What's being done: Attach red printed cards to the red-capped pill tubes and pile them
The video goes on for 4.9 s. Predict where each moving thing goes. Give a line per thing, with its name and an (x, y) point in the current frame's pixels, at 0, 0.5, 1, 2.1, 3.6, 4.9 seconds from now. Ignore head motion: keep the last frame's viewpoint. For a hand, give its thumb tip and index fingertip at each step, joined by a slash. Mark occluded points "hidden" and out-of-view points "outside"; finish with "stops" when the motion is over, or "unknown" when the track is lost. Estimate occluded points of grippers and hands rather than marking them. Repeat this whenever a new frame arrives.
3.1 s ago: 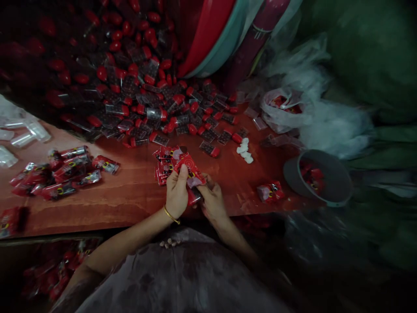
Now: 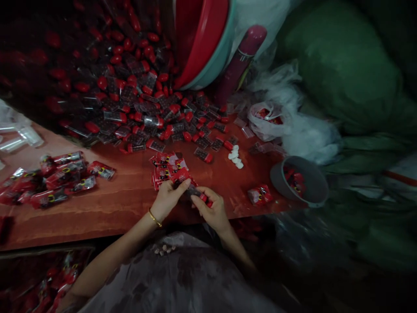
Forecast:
red-capped pill tube: (198, 195) (209, 214) hidden (205, 197) (198, 188) (179, 182)
red printed card sleeve: (182, 180) (203, 203) (218, 232) (197, 183) (175, 178) (175, 178)
left hand: (193, 182)/(190, 190) (211, 220)/(205, 218) (225, 238)/(217, 234) (199, 184)/(199, 197) (176, 173)/(172, 178) (184, 181)/(183, 187)
right hand: (192, 196)/(192, 194) (226, 190)/(201, 205) (215, 194)/(198, 204) (212, 192)/(204, 191) (199, 190)/(203, 190) (180, 187)/(183, 179)

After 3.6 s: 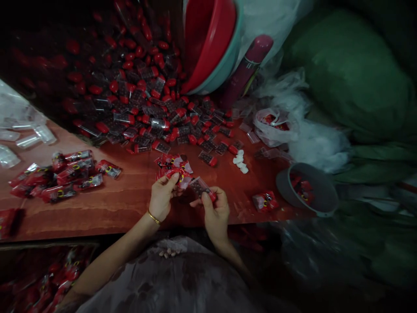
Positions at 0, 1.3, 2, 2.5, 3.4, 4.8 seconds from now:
red-capped pill tube: (203, 190) (183, 183) (92, 185) stops
red printed card sleeve: (180, 178) (180, 179) (94, 183) (93, 184) stops
left hand: (182, 174)/(176, 179) (188, 182)/(187, 189) (108, 185)/(100, 186) (115, 174)/(114, 164) (170, 167)/(173, 163) (180, 162)/(177, 168)
right hand: (203, 192)/(207, 192) (184, 188)/(187, 181) (179, 190)/(175, 186) (192, 173)/(189, 167) (186, 175)/(181, 171) (225, 175)/(223, 169)

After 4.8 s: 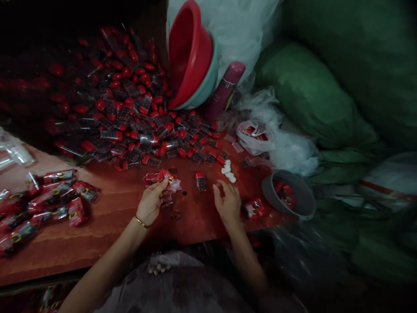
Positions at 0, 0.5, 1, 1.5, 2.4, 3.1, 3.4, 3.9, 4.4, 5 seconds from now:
red-capped pill tube: (201, 182) (201, 194) (191, 205) (188, 196) (167, 186) (78, 190) stops
red printed card sleeve: (169, 181) (170, 184) (174, 190) (174, 188) (162, 183) (78, 190) stops
left hand: (170, 180)/(167, 185) (170, 181)/(170, 186) (178, 189)/(178, 190) (187, 195)/(182, 196) (171, 196)/(171, 199) (170, 183)/(168, 175) (163, 187)/(167, 184) (169, 187)/(160, 171) (177, 187)/(176, 187) (174, 178)/(166, 186)
right hand: (215, 187)/(213, 181) (202, 192)/(202, 192) (196, 199)/(195, 201) (195, 193)/(193, 194) (164, 197)/(174, 195) (192, 187)/(202, 175) (189, 187)/(189, 179) (179, 184)/(176, 183) (181, 186)/(180, 192) (197, 179)/(208, 175)

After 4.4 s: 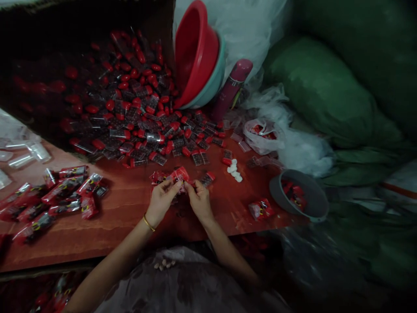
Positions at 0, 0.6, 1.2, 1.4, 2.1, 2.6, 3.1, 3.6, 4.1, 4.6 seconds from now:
red-capped pill tube: (207, 180) (208, 180) (216, 193) (204, 203) (197, 194) (191, 191) (190, 187) (183, 184) (118, 177) (93, 185)
red printed card sleeve: (180, 177) (178, 180) (181, 181) (183, 184) (181, 182) (175, 178) (178, 175) (173, 177) (117, 176) (93, 185)
red-capped pill tube: (227, 158) (227, 158) (227, 158) (227, 158) (227, 158) (227, 158) (227, 158) (227, 158) (227, 158) (202, 183)
left hand: (183, 184)/(182, 184) (180, 175)/(172, 183) (181, 177)/(181, 182) (184, 181)/(182, 187) (193, 191)/(189, 190) (189, 186)/(187, 184) (187, 185)/(191, 187) (182, 182)/(184, 184) (128, 175)/(134, 175) (169, 182)/(167, 174)
right hand: (186, 183)/(186, 190) (202, 177)/(214, 174) (212, 196)/(211, 186) (204, 206)/(199, 197) (194, 195)/(194, 192) (193, 197)/(193, 195) (192, 194)/(189, 195) (184, 192)/(184, 191) (201, 161)/(202, 160) (196, 183)/(205, 172)

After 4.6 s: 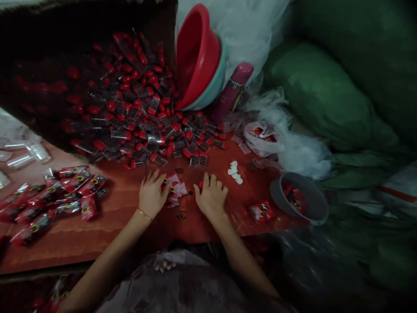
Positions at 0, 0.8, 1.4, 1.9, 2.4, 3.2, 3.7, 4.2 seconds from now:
red-capped pill tube: (203, 185) (203, 186) (203, 186) (203, 186) (205, 190) (200, 192) (195, 204) (191, 197)
red printed card sleeve: (175, 184) (173, 190) (169, 178) (172, 182) (177, 184) (175, 188) (177, 190) (173, 185)
left hand: (170, 184)/(168, 176) (164, 187)/(168, 183) (169, 182)/(164, 170) (175, 183)/(171, 182) (175, 179)/(169, 186) (171, 180)/(168, 184) (177, 184)/(175, 186) (186, 192)/(180, 188)
right hand: (197, 185)/(206, 174) (178, 190)/(177, 187) (177, 177)/(175, 187) (178, 183)/(173, 188) (205, 189)/(202, 179) (199, 197)/(199, 188) (193, 214)/(195, 198) (189, 201)/(190, 189)

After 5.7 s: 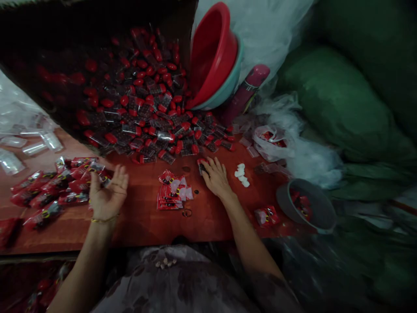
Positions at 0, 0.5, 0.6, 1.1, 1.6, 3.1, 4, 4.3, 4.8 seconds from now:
red-capped pill tube: (201, 167) (206, 181) (207, 181) (211, 180) (208, 180) (203, 195) (180, 194) (157, 187) (100, 181)
red printed card sleeve: (176, 183) (176, 183) (176, 183) (177, 175) (177, 179) (186, 183) (169, 184) (153, 185) (100, 181)
red-capped pill tube: (209, 165) (215, 178) (219, 179) (227, 179) (227, 179) (227, 179) (227, 179) (227, 179) (212, 185)
left hand: (97, 172)/(114, 167) (175, 185)/(177, 182) (175, 183)/(176, 179) (183, 184)/(181, 180) (180, 176)/(175, 179) (196, 192)/(192, 193) (180, 186)/(183, 184) (165, 185)/(167, 183) (176, 183)/(173, 175)
right hand: (204, 171)/(201, 161) (200, 188)/(200, 180) (201, 187)/(197, 181) (188, 178)/(187, 191) (204, 180)/(209, 179) (200, 197)/(201, 193) (178, 200)/(179, 195) (170, 192)/(172, 193) (208, 186)/(215, 179)

